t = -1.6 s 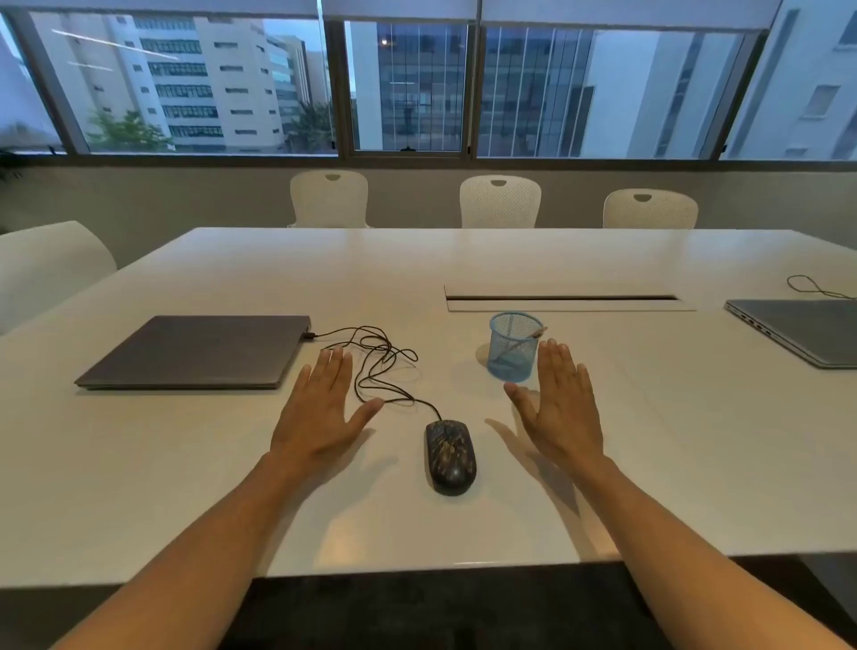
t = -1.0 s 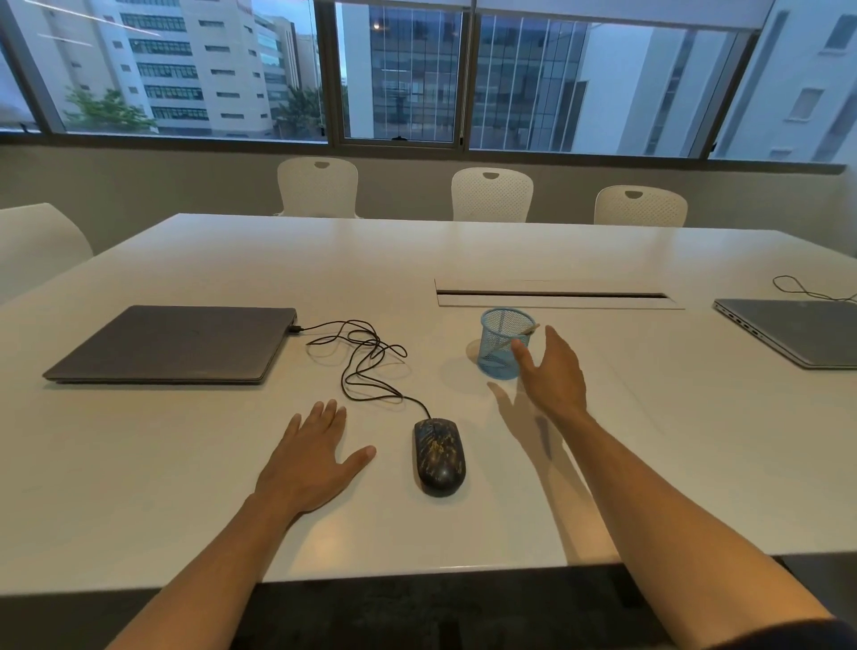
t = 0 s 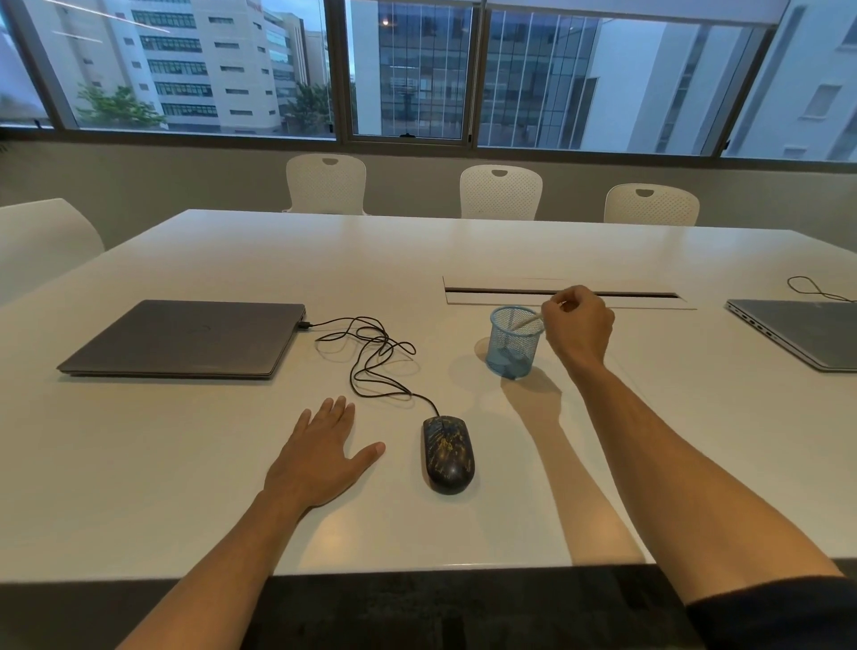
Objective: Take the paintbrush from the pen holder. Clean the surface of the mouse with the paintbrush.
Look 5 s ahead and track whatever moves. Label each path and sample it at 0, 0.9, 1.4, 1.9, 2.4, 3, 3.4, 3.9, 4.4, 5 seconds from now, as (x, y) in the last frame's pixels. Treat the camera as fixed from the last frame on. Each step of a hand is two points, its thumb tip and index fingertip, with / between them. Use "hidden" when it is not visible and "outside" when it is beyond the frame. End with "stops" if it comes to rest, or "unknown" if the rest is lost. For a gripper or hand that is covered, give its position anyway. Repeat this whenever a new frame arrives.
wooden paintbrush with pink-tipped bristles: (538, 318) (522, 358) (533, 393) (550, 400) (557, 437) (546, 544) (521, 625) (528, 637) (518, 625) (546, 624)
black wired computer mouse: (447, 453) (447, 453) (447, 453) (447, 453) (462, 506) (443, 641) outside outside outside outside
left hand: (378, 441)/(347, 398) (411, 468)/(386, 404) (458, 507)/(431, 396) (456, 500)/(436, 401) (475, 571)/(446, 437) outside/(433, 541) outside/(421, 617) outside outside outside/(446, 649)
right hand: (553, 305)/(551, 305) (573, 350)/(566, 346) (581, 382)/(573, 383) (600, 392)/(589, 389) (606, 414)/(592, 414) (609, 498)/(596, 485) (591, 556)/(578, 547) (594, 564)/(582, 548) (585, 554)/(572, 537) (615, 564)/(602, 543)

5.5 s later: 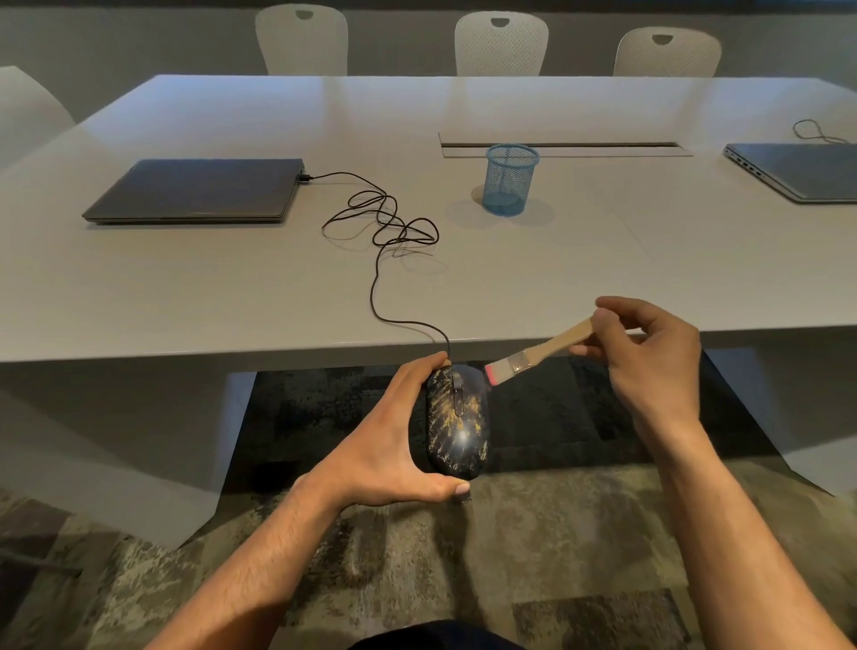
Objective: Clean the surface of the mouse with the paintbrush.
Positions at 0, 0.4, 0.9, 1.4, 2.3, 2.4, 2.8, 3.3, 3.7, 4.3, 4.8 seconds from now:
wooden paintbrush with pink-tipped bristles: (544, 350) (534, 328) (523, 334) (525, 340) (508, 340) (508, 345) (529, 356) (517, 376) (529, 364) (530, 356) (518, 375)
black wired computer mouse: (458, 421) (457, 417) (459, 418) (458, 428) (461, 439) (462, 440) (460, 436) (457, 434) (457, 434) (459, 429) (458, 419)
left hand: (467, 486)/(449, 354) (466, 482)/(452, 351) (466, 484)/(453, 354) (465, 490)/(452, 363) (468, 502)/(454, 372) (468, 504)/(454, 372) (466, 499)/(451, 369) (465, 498)/(447, 369) (464, 498)/(449, 371) (467, 489)/(449, 367) (469, 477)/(449, 360)
right hand: (600, 308)/(594, 299) (583, 292)/(578, 282) (571, 294)/(565, 285) (570, 298)/(563, 287) (545, 288)/(539, 271) (547, 292)/(543, 274) (578, 306)/(572, 291) (567, 323)/(561, 304) (577, 318)/(574, 299) (578, 312)/(576, 296) (575, 324)/(571, 306)

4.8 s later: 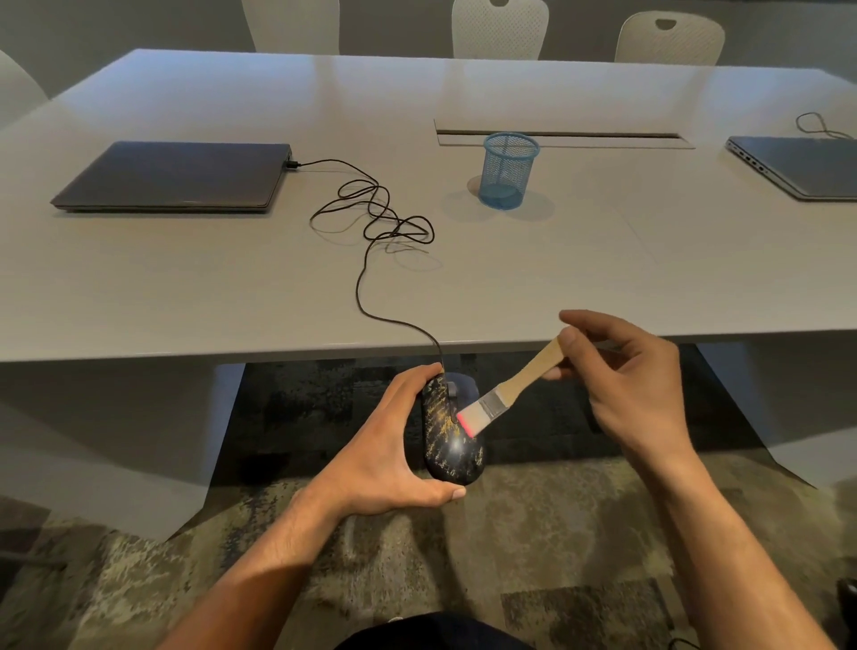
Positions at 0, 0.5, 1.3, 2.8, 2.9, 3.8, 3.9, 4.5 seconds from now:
wooden paintbrush with pink-tipped bristles: (516, 383) (532, 382) (537, 332) (533, 391) (528, 400) (518, 409) (524, 386) (517, 360)
black wired computer mouse: (451, 429) (454, 414) (463, 416) (450, 416) (450, 416) (443, 410) stops
left hand: (462, 492)/(443, 366) (467, 475)/(447, 356) (469, 480)/(457, 352) (464, 475)/(440, 357) (465, 474)/(440, 358) (457, 468)/(431, 352) stops
right hand: (577, 332)/(573, 311) (595, 335)/(591, 314) (586, 295)/(580, 281) (591, 350)/(586, 324) (587, 358)/(582, 331) (578, 361)/(573, 338) (583, 342)/(581, 319) (578, 319)/(575, 303)

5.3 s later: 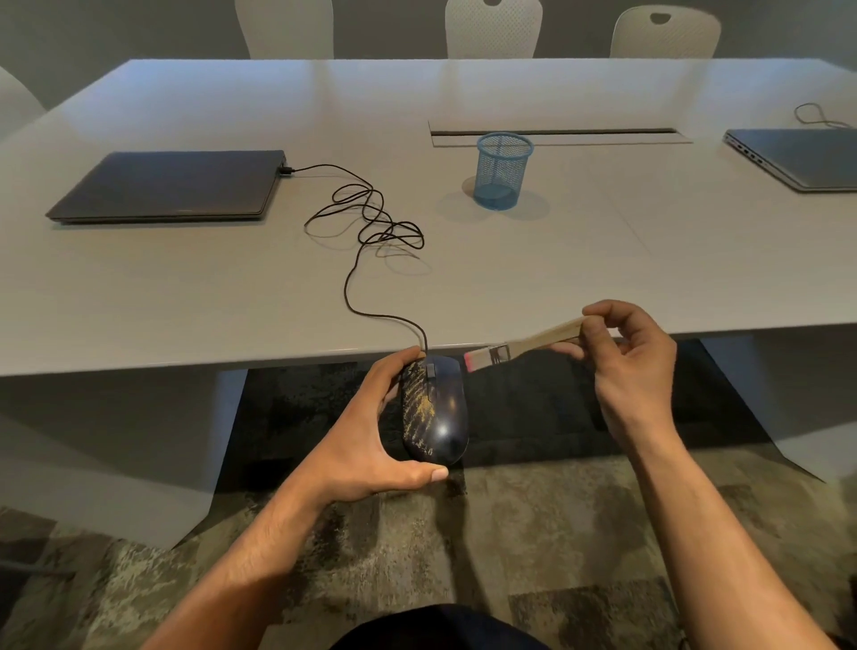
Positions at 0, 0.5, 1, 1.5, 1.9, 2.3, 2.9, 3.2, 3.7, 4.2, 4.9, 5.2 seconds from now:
wooden paintbrush with pink-tipped bristles: (528, 343) (513, 339) (518, 336) (485, 345) (483, 355) (480, 331) (485, 337) (489, 376) (490, 345) (487, 363) (517, 429) (527, 389)
black wired computer mouse: (435, 410) (424, 416) (425, 422) (433, 425) (436, 431) (439, 438) (441, 441) (439, 435) (446, 443) (436, 434) (439, 433) (448, 427)
left hand: (445, 472)/(422, 350) (432, 483)/(412, 354) (436, 488)/(416, 361) (441, 491)/(423, 362) (444, 498)/(427, 366) (448, 508)/(431, 373) (450, 508)/(431, 374) (451, 502)/(429, 368) (454, 512)/(435, 375) (449, 502)/(424, 370) (456, 496)/(426, 369) (468, 491)/(435, 361)
right hand: (582, 322)/(581, 312) (566, 328)/(562, 319) (569, 315)/(567, 307) (524, 285)/(513, 268) (503, 279)/(493, 269) (503, 264)/(495, 260) (516, 264)/(505, 263) (504, 304)/(494, 300) (530, 280)/(519, 267) (538, 340)/(523, 324) (589, 404)/(574, 390) (607, 369)/(593, 348)

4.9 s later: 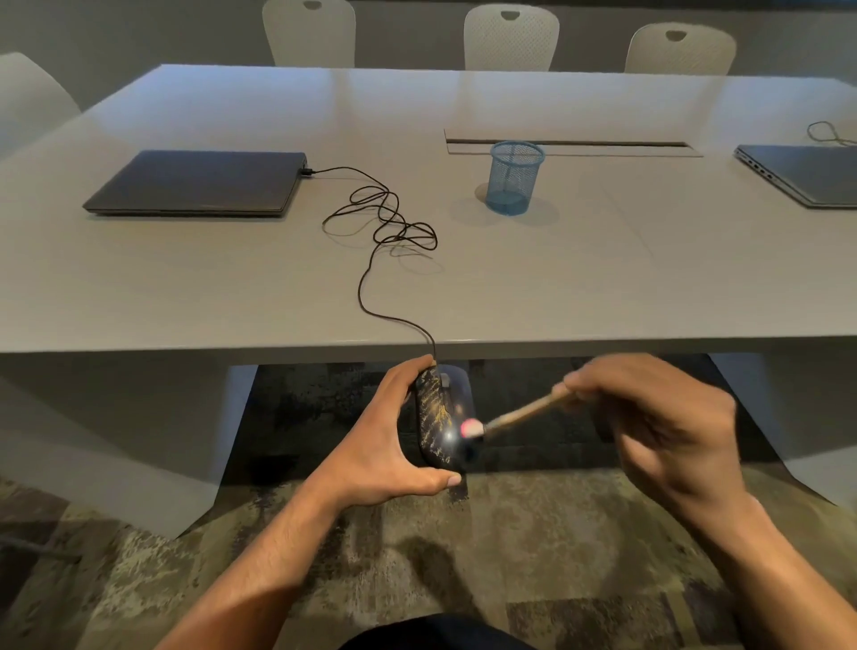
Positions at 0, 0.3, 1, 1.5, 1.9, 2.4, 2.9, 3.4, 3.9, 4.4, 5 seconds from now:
wooden paintbrush with pink-tipped bristles: (520, 413) (530, 377) (539, 442) (521, 414) (507, 440) (509, 417) (530, 359) (511, 337) (511, 319) (432, 352) (396, 368)
black wired computer mouse: (446, 420) (454, 413) (442, 414) (443, 411) (436, 410) (433, 414) (441, 424) (456, 437) (460, 435) (462, 436) (466, 440)
left hand: (459, 478)/(435, 359) (471, 473)/(444, 352) (460, 471)/(429, 357) (457, 470)/(429, 357) (453, 469)/(424, 355) (446, 471)/(420, 357) (454, 484)/(430, 366) (464, 501)/(447, 375) (469, 501)/(450, 372) (472, 498)/(450, 364) (473, 501)/(449, 364)
right hand: (589, 391)/(575, 377) (606, 360)/(594, 338) (629, 442)/(614, 413) (609, 416)/(604, 395) (573, 409)/(568, 390) (576, 379)/(574, 355) (588, 327)/(582, 309) (556, 292)/(547, 282) (565, 295)/(562, 285) (491, 347)/(492, 344) (455, 369)/(458, 363)

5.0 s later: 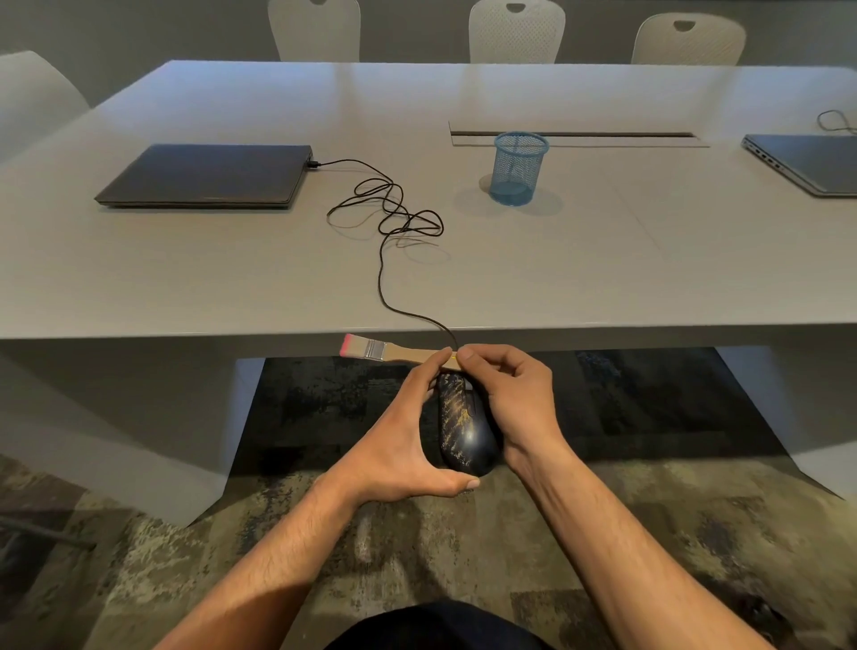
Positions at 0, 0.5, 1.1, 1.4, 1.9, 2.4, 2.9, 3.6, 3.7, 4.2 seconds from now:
wooden paintbrush with pink-tipped bristles: (400, 352) (393, 348) (389, 343) (366, 326) (346, 339) (361, 334) (392, 342) (399, 359) (373, 347) (375, 333)
black wired computer mouse: (469, 422) (459, 413) (455, 409) (462, 401) (465, 395) (457, 395) (453, 392) (448, 396) (448, 399) (451, 405)
left hand: (475, 481)/(452, 348) (469, 476)/(440, 346) (463, 474)/(435, 336) (437, 418)/(409, 324) (378, 359)/(382, 337) (375, 330)/(372, 324) (369, 302)/(367, 297) (370, 320)/(362, 312) (348, 311)/(339, 305) (352, 301)/(344, 293)
right hand: (458, 353)/(461, 347) (480, 357)/(468, 355) (469, 385)/(454, 382) (473, 380)/(459, 390) (474, 374)/(458, 378) (466, 376)/(455, 380) (464, 369)/(456, 378) (458, 375)/(447, 375) (459, 377)/(446, 376) (461, 383)/(448, 382)

